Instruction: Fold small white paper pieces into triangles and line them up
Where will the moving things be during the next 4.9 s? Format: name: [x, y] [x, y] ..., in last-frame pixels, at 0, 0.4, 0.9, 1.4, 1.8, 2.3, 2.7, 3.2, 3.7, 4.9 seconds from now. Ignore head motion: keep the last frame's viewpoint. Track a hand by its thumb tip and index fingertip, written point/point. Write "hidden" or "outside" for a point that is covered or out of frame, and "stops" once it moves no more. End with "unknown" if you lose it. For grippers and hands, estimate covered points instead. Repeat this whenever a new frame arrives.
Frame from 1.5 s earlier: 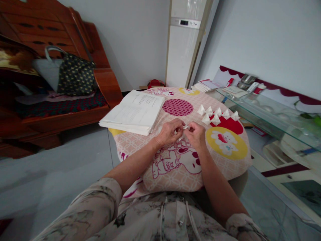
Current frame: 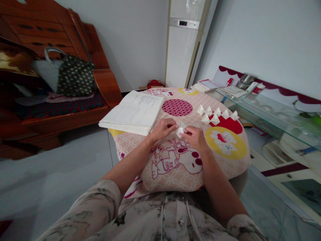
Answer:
small white folded paper: [180, 131] [176, 131] [173, 132] [176, 132] [178, 133] [179, 134] [178, 134] [178, 135] [179, 134] [178, 129]
left hand: [181, 126]/[173, 132] [178, 123]/[176, 119] [177, 128]/[178, 125] [180, 123]/[178, 129] [183, 129]/[181, 130] [183, 129]/[181, 129] [182, 127]/[179, 129] [182, 127]/[179, 130] [182, 125]/[177, 129] [179, 121]/[174, 125]
right hand: [180, 133]/[189, 137] [174, 138]/[179, 142] [174, 139]/[176, 142] [180, 133]/[180, 133] [180, 131]/[182, 132] [183, 130]/[183, 133] [183, 130]/[183, 134] [182, 130]/[184, 134] [183, 129]/[184, 132] [183, 127]/[184, 132]

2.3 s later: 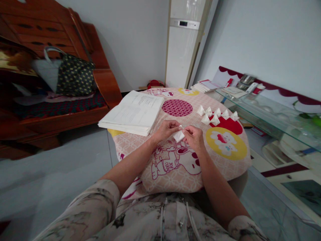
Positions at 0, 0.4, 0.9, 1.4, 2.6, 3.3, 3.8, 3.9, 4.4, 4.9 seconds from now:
small white folded paper: [179, 135] [178, 135] [178, 135] [179, 134] [178, 130] [179, 127] [179, 132] [178, 133] stops
left hand: [183, 129]/[181, 130] [182, 128]/[179, 130] [182, 127]/[179, 130] [182, 126]/[177, 130] [179, 121]/[174, 126] [179, 121]/[175, 125] [180, 126]/[179, 129] [180, 127]/[178, 131] [180, 128]/[176, 131] [180, 125]/[175, 128]
right hand: [183, 130]/[183, 134] [183, 130]/[183, 134] [182, 130]/[184, 135] [183, 129]/[184, 133] [183, 127]/[184, 132] [187, 128]/[188, 127] [184, 134]/[184, 137] [184, 136]/[184, 141] [183, 141]/[183, 143] [180, 135]/[182, 140]

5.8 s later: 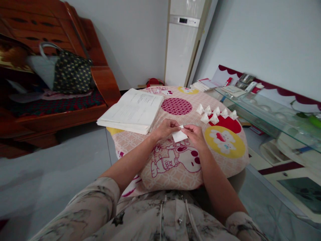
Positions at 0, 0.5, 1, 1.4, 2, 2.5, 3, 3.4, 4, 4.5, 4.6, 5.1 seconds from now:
small white folded paper: [180, 135] [186, 132] [186, 132] [184, 132] [185, 131] [184, 130] [182, 132] [186, 130] [181, 130] [190, 127] [186, 128] [184, 128]
left hand: [181, 129]/[178, 131] [182, 130]/[178, 129] [181, 128]/[178, 129] [183, 130]/[177, 132] [185, 131]/[180, 133] [185, 131]/[179, 135] [185, 133]/[180, 135] [186, 134]/[179, 136] [187, 138]/[183, 137] [183, 131]/[181, 134] [186, 134]/[183, 136] [186, 135]/[181, 136]
right hand: [182, 130]/[182, 131] [189, 128]/[189, 130] [188, 128]/[189, 131] [188, 128]/[188, 131] [189, 127]/[189, 128] [189, 126]/[188, 128] [186, 127]/[187, 131] [190, 125]/[190, 129] [186, 126]/[185, 129] [195, 123]/[194, 128] [191, 124]/[191, 128] [191, 124]/[191, 130]

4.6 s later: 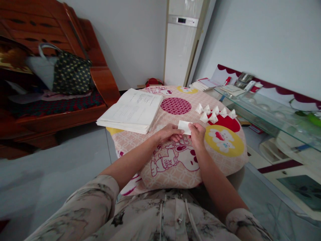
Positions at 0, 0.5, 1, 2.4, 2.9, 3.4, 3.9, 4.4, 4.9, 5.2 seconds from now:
small white folded paper: [185, 127] [183, 127] [182, 128] [179, 131] [180, 130] [182, 123] [179, 134] stops
left hand: [185, 133]/[182, 135] [185, 134]/[180, 136] [183, 126]/[178, 130] [183, 127]/[180, 129] [181, 125]/[176, 129] [177, 125]/[178, 126] [171, 134]/[175, 136] [172, 137]/[178, 135] [172, 132]/[177, 135] [175, 135]/[176, 135]
right hand: [190, 123]/[190, 127] [190, 123]/[190, 129] [188, 123]/[188, 129] [183, 127]/[182, 130] [183, 127]/[184, 131] [187, 125]/[185, 125] [183, 138]/[181, 140] [180, 138]/[180, 141] [181, 136]/[181, 141] [183, 134]/[182, 138]

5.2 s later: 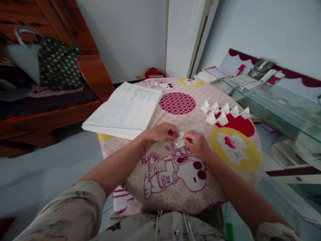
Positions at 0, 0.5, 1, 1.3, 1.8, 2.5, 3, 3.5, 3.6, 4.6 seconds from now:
left hand: [176, 141]/[177, 140] [178, 138]/[176, 138] [177, 137]/[175, 138] [177, 135]/[173, 137] [176, 135]/[172, 137] [176, 135]/[172, 136] [176, 135]/[173, 136] [172, 134]/[168, 138] [173, 134]/[168, 138] [170, 136]/[171, 137]
right hand: [186, 139]/[185, 144] [186, 141]/[187, 145] [187, 140]/[190, 144] [187, 139]/[190, 144] [187, 139]/[189, 143] [192, 142]/[193, 146] [183, 136]/[182, 136] [179, 138]/[181, 137] stops

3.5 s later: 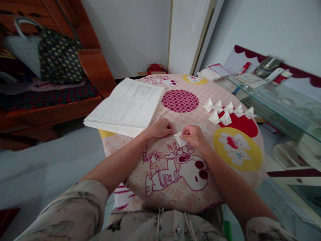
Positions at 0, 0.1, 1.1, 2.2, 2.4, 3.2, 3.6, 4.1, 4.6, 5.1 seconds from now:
small white folded paper: [180, 139] [180, 139] [180, 139] [182, 138] [183, 137] [183, 120] [185, 124] [182, 133] stops
left hand: [174, 132]/[170, 136] [175, 132]/[169, 136] [171, 134]/[173, 135] [172, 134]/[173, 134] [178, 132]/[175, 135] [183, 126]/[181, 127] [178, 124]/[176, 126] [176, 136]/[178, 138] [178, 134]/[177, 137] [176, 130]/[175, 133]
right hand: [181, 137]/[182, 135] [181, 136]/[182, 135] [181, 137]/[181, 136] [184, 133]/[188, 135] [185, 131]/[188, 133] [186, 127]/[187, 128] [187, 126]/[187, 122] [190, 137]/[185, 138] [185, 136]/[186, 141] [186, 133]/[188, 137]

